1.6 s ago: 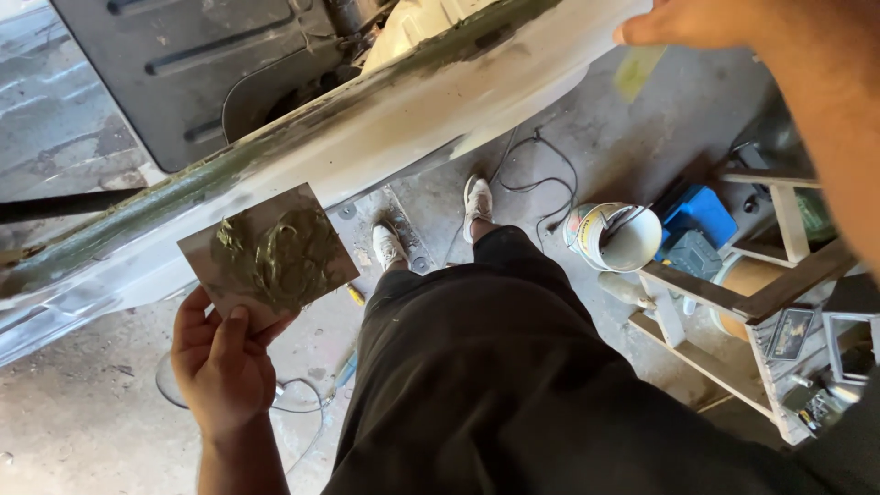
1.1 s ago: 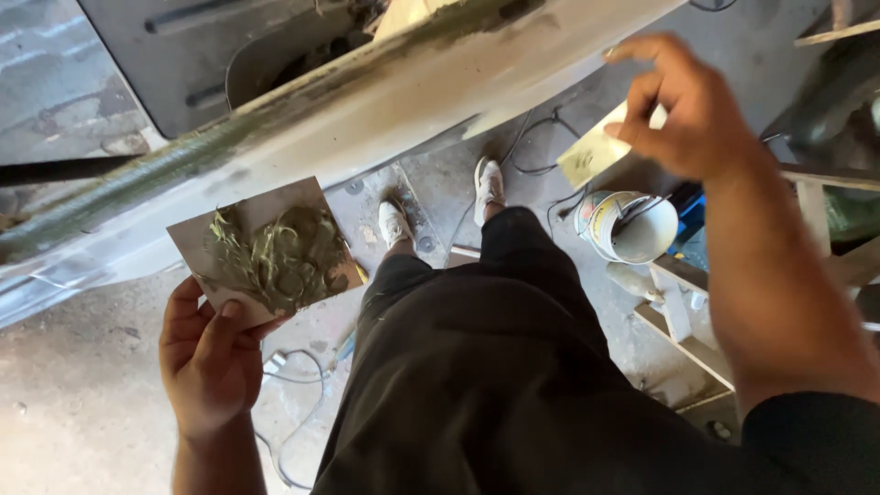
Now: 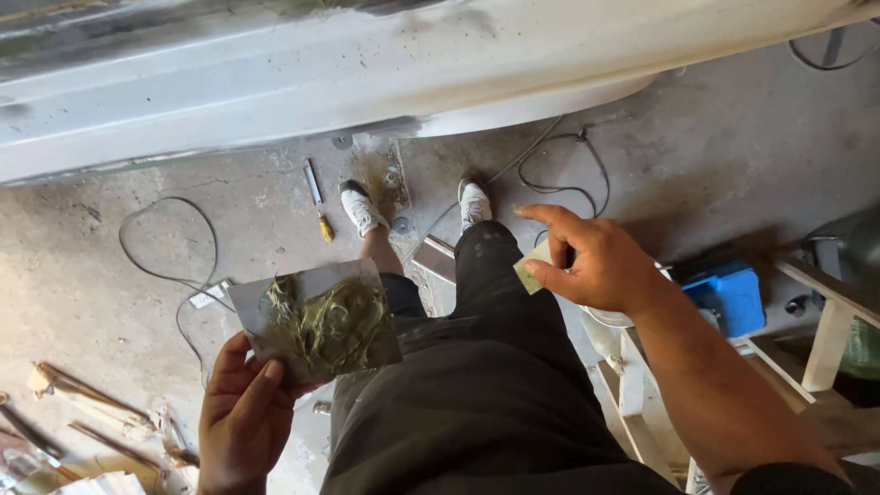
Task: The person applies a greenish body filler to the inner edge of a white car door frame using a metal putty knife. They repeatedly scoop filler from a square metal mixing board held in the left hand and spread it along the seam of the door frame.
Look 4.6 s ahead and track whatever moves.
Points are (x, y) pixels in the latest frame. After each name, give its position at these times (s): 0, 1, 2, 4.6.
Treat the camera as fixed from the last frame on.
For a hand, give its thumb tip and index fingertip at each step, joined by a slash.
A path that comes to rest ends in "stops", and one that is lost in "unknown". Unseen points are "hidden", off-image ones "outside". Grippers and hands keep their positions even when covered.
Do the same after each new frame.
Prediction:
square metal mixing board with green filler: (315, 325) (288, 333) (265, 324) (254, 338)
metal putty knife: (536, 267) (487, 140) (361, 197) (587, 153)
left hand: (273, 371)/(258, 331) (239, 380)/(225, 342) (210, 373)/(198, 327) (203, 387)/(190, 345)
right hand: (534, 268)/(523, 212) (448, 70)/outside (336, 188)/(351, 82) (527, 100)/(628, 97)

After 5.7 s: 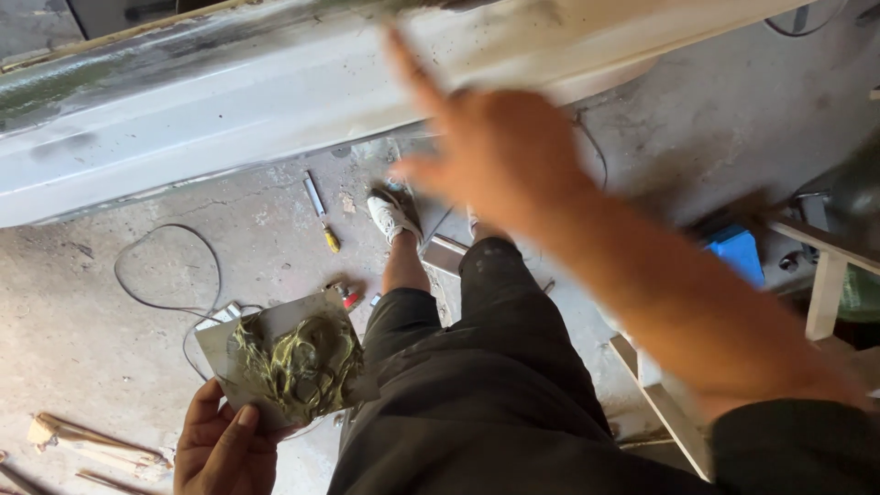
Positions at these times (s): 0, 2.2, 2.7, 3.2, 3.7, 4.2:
square metal mixing board with green filler: (287, 360) (285, 354) (284, 355) (282, 359) (284, 355) (271, 348)
metal putty knife: hidden hidden (651, 89) (639, 112) (629, 133) (484, 168)
left hand: (248, 418)/(232, 372) (247, 411)/(223, 371) (248, 414)/(228, 370) (245, 417)/(226, 376) (246, 411)/(228, 369) (233, 406)/(210, 366)
right hand: (392, 174)/(385, 29) (630, 69)/(726, 27) (618, 60)/(698, 61) (633, 78)/(716, 18) (578, 80)/(679, 10) (457, 133)/outside

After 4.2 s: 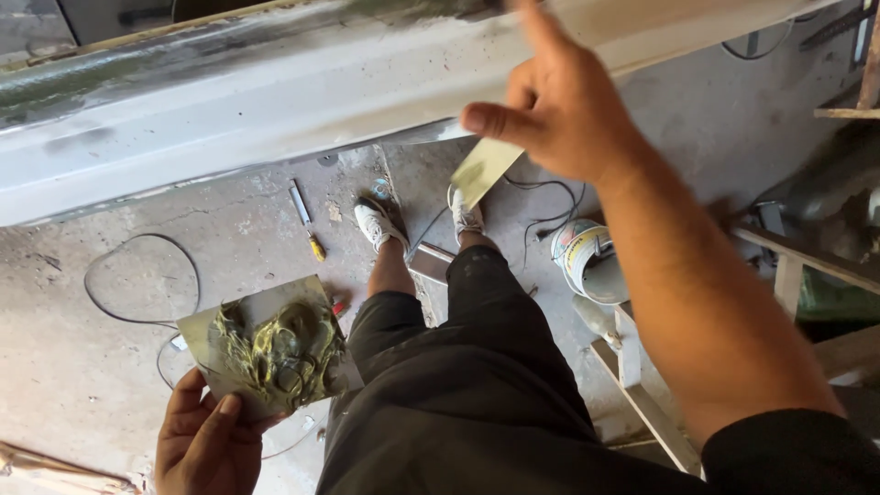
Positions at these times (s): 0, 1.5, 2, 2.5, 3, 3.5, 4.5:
square metal mixing board with green filler: (268, 349) (276, 348) (266, 350) (267, 345) (247, 347) (243, 351) (233, 349)
metal putty knife: (487, 165) hidden hidden (623, 136) (454, 183) (541, 121) hidden
left hand: (230, 409)/(206, 368) (236, 406)/(212, 364) (226, 409)/(204, 365) (228, 401)/(210, 361) (211, 406)/(186, 369) (207, 411)/(184, 375) (197, 410)/(172, 373)

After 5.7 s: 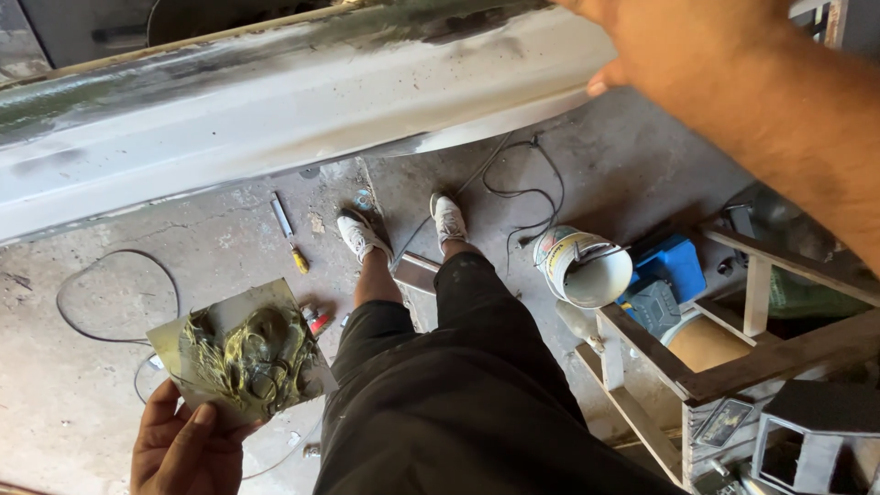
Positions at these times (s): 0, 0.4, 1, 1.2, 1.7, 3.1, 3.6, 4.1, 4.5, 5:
square metal mixing board with green filler: (242, 355) (250, 356) (226, 362) (216, 366) (210, 366) (234, 396) (233, 384) (214, 388) (190, 391) (233, 242)
metal putty knife: hidden hidden (469, 118) (392, 130) hidden hidden (574, 98) (577, 130) (495, 111) (405, 341)
left hand: (206, 418)/(180, 378) (217, 420)/(192, 381) (195, 429)/(164, 394) (186, 432)/(151, 400) (176, 431)/(143, 396) (217, 462)/(184, 429) (219, 454)/(184, 420) (198, 452)/(170, 418) (172, 459)/(143, 420) (196, 321)/(149, 282)

